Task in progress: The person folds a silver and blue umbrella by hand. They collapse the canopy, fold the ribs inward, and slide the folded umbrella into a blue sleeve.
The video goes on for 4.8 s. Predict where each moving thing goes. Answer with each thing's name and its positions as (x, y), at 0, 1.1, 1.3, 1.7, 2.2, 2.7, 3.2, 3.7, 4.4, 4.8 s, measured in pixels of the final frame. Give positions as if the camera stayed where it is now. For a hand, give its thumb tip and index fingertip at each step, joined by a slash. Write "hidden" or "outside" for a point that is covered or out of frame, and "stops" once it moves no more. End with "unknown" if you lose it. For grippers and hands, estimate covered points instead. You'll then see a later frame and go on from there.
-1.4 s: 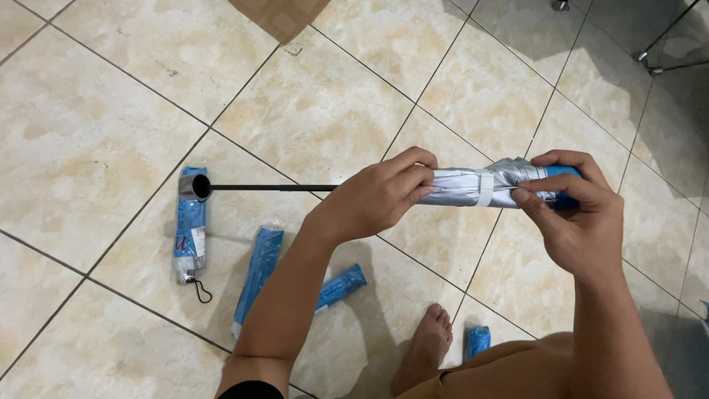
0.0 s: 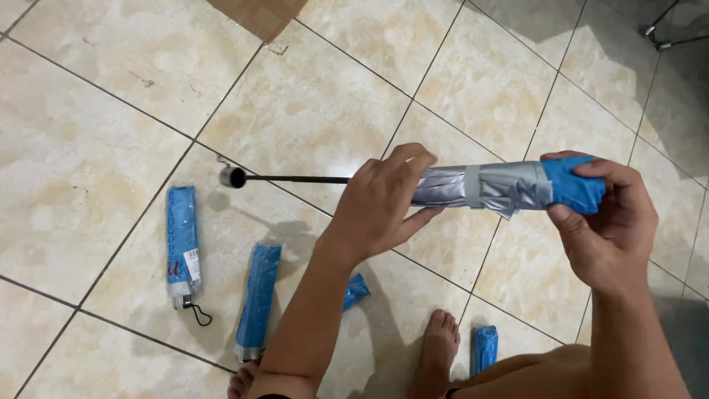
silver and blue folding umbrella: (471, 186) (543, 202) (533, 198) (523, 163) (424, 187) (361, 201) (333, 209) (316, 230) (335, 196) (370, 179)
left hand: (438, 205)/(432, 163) (518, 213)/(523, 200) (522, 212)/(508, 193) (526, 167)/(516, 152) (430, 195)/(415, 178) (371, 209)/(353, 192) (336, 218)/(311, 203) (313, 228)/(302, 224) (328, 212)/(316, 189) (354, 196)/(349, 165)
right hand: (552, 210)/(579, 174) (594, 198)/(602, 201) (583, 191)/(589, 193) (564, 158)/(575, 148) (454, 194)/(441, 158) (382, 215)/(366, 197) (361, 218)/(344, 208) (347, 229)/(328, 210) (367, 197)/(373, 149) (411, 172)/(423, 148)

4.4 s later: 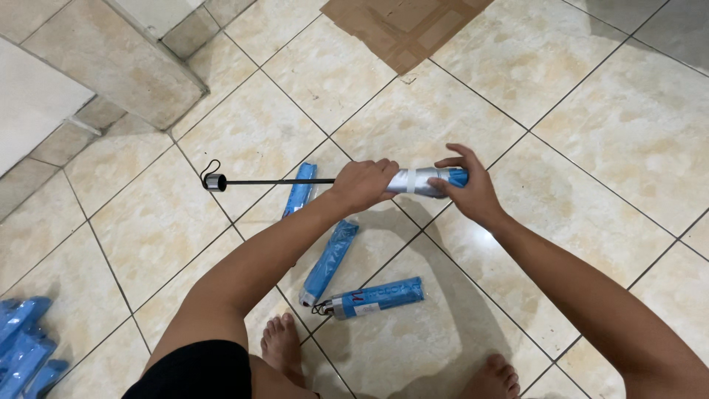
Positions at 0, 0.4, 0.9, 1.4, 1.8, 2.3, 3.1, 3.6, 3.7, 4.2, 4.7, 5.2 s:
silver and blue folding umbrella: (403, 181) (420, 156) (415, 147) (414, 153) (427, 169) (433, 169) (438, 157) (438, 156) (436, 154) (439, 158) (443, 164) (448, 164)
left hand: (395, 193)/(392, 173) (410, 175)/(413, 148) (402, 159)/(408, 136) (421, 155)/(416, 135) (449, 178)/(436, 144) (453, 189)/(439, 151) (449, 175)/(432, 147) (450, 172)/(431, 150) (449, 171)/(430, 150) (453, 174)/(432, 152) (455, 187)/(450, 166) (452, 191)/(445, 175)
right hand: (428, 185)/(446, 147) (447, 148)/(464, 130) (457, 140)/(467, 140) (424, 197)/(479, 119) (425, 200)/(456, 156) (460, 194)/(462, 145) (481, 145)/(478, 102) (488, 123)/(482, 113) (479, 143)/(474, 110) (486, 131)/(482, 110) (494, 129)/(478, 132) (502, 130)/(502, 130)

